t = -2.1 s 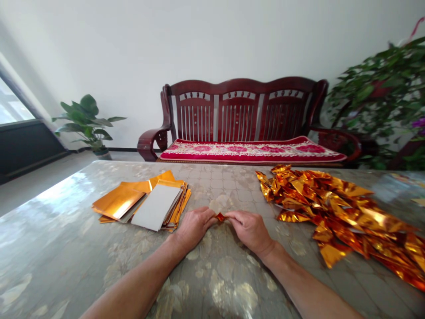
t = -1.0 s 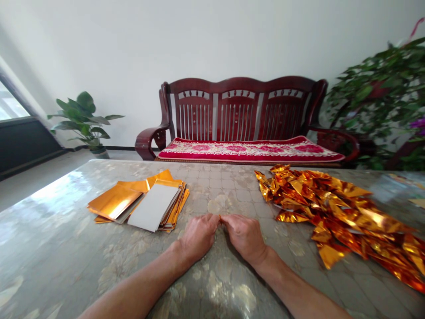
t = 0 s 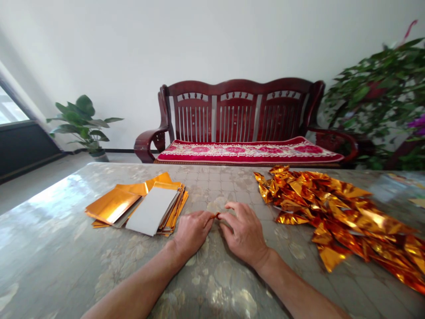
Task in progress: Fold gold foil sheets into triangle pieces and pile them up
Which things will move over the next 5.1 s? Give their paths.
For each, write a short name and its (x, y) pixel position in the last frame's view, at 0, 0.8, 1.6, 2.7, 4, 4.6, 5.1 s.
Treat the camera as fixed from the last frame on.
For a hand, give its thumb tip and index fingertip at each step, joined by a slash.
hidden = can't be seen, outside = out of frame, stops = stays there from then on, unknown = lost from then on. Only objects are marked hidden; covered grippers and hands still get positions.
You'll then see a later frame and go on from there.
folded gold foil triangle: (217, 215) (221, 218) (222, 219) (221, 219) (217, 222) (212, 223) (218, 215)
left hand: (212, 217)/(213, 220) (220, 213)/(215, 212) (221, 214)/(215, 215) (221, 215)/(214, 210) (221, 217)/(218, 216) (217, 220)/(218, 219) (209, 218)/(217, 211)
right hand: (224, 221)/(220, 218) (231, 217)/(222, 218) (227, 217)/(222, 216) (225, 218)/(220, 217) (232, 218)/(224, 211) (230, 221)/(221, 222) (234, 217)/(226, 218)

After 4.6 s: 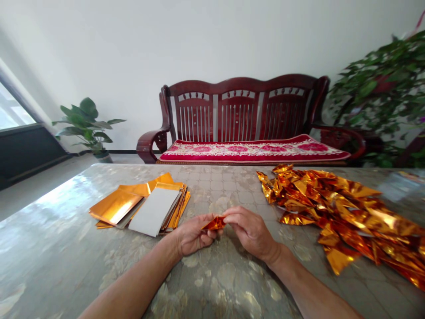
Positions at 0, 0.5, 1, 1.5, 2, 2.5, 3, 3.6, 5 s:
folded gold foil triangle: (214, 224) (221, 215) (221, 218) stops
left hand: (219, 221)/(220, 220) (211, 219)/(220, 212) (214, 220)/(220, 224) (217, 227)/(223, 228) (218, 227)/(225, 229) (218, 225)/(223, 227) (214, 222)/(210, 226) (214, 223)/(210, 229) (215, 224)/(224, 223)
right hand: (233, 222)/(223, 223) (236, 218)/(229, 219) (245, 224)/(225, 221) (234, 226)/(225, 228) (231, 224)/(223, 227) (230, 224)/(222, 225) (231, 221)/(224, 213) (229, 223)/(223, 224) (231, 221)/(224, 222)

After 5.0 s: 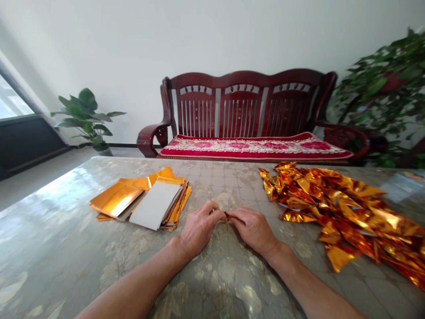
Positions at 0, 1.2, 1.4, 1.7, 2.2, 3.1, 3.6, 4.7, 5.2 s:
left hand: (216, 219)/(225, 219) (225, 221)/(223, 228) (224, 222)/(225, 229) (225, 223)/(226, 230) (221, 219)/(216, 225) (215, 225)/(218, 227) (221, 229)/(220, 234) (220, 221)/(221, 225) (215, 214)/(217, 210)
right hand: (232, 217)/(226, 217) (232, 221)/(230, 228) (232, 222)/(230, 228) (232, 222)/(230, 229) (231, 219)/(226, 222) (229, 219)/(224, 224) (231, 224)/(228, 233) (230, 218)/(223, 220) (232, 215)/(227, 202)

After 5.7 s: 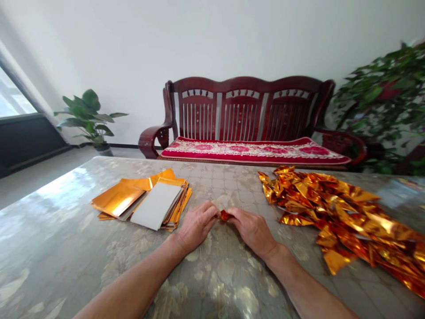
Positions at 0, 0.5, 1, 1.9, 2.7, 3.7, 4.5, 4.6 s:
folded gold foil triangle: (224, 214) (222, 216) (222, 217) (221, 214) (228, 205) (299, 188) (302, 194) (301, 194)
left hand: (217, 217)/(219, 218) (216, 217)/(219, 221) (215, 217)/(218, 222) (212, 216)/(214, 219) (204, 214)/(210, 202) (213, 216)/(219, 218) stops
right hand: (230, 218)/(225, 214) (233, 219)/(222, 215) (229, 220)/(225, 220) (232, 218)/(225, 216) (244, 210)/(235, 210) (306, 186)/(301, 183) (317, 195)/(307, 187) (318, 195)/(305, 189)

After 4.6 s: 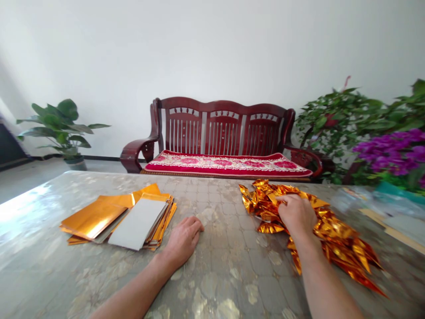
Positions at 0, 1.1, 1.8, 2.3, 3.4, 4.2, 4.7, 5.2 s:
gold foil sheet with white back: (138, 222) (142, 223) (144, 222) (205, 231) (210, 217) stops
left hand: (197, 230)/(204, 233) (154, 212)/(153, 206) (160, 208)/(159, 214) (203, 230)/(203, 234) (202, 230)/(201, 235) (199, 228)/(195, 233) stops
right hand: (286, 205)/(277, 199) (219, 229)/(210, 233) (219, 229)/(209, 232) (215, 228)/(209, 228) (218, 227)/(216, 229) (221, 225)/(224, 231) stops

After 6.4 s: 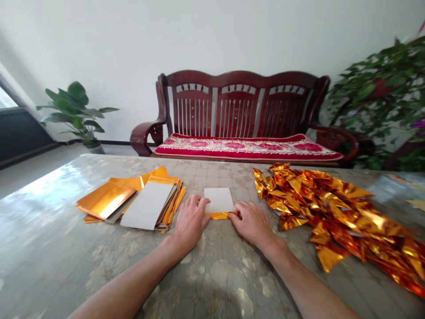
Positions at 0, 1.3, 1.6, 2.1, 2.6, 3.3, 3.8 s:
gold foil sheet with white back: (218, 203) (216, 200) (215, 206) (216, 206) (210, 210) (219, 204) (221, 206)
left hand: (207, 213)/(209, 203) (205, 225)/(209, 223) (213, 233)/(214, 235) (216, 233)/(219, 234) (219, 223)/(224, 208) (208, 215)/(213, 212) (214, 218)/(214, 221)
right hand: (233, 212)/(238, 218) (234, 216)/(230, 215) (232, 211)/(236, 212) (236, 209)/(235, 203) (227, 216)/(222, 208) (235, 210)/(232, 212) (227, 219)/(227, 221)

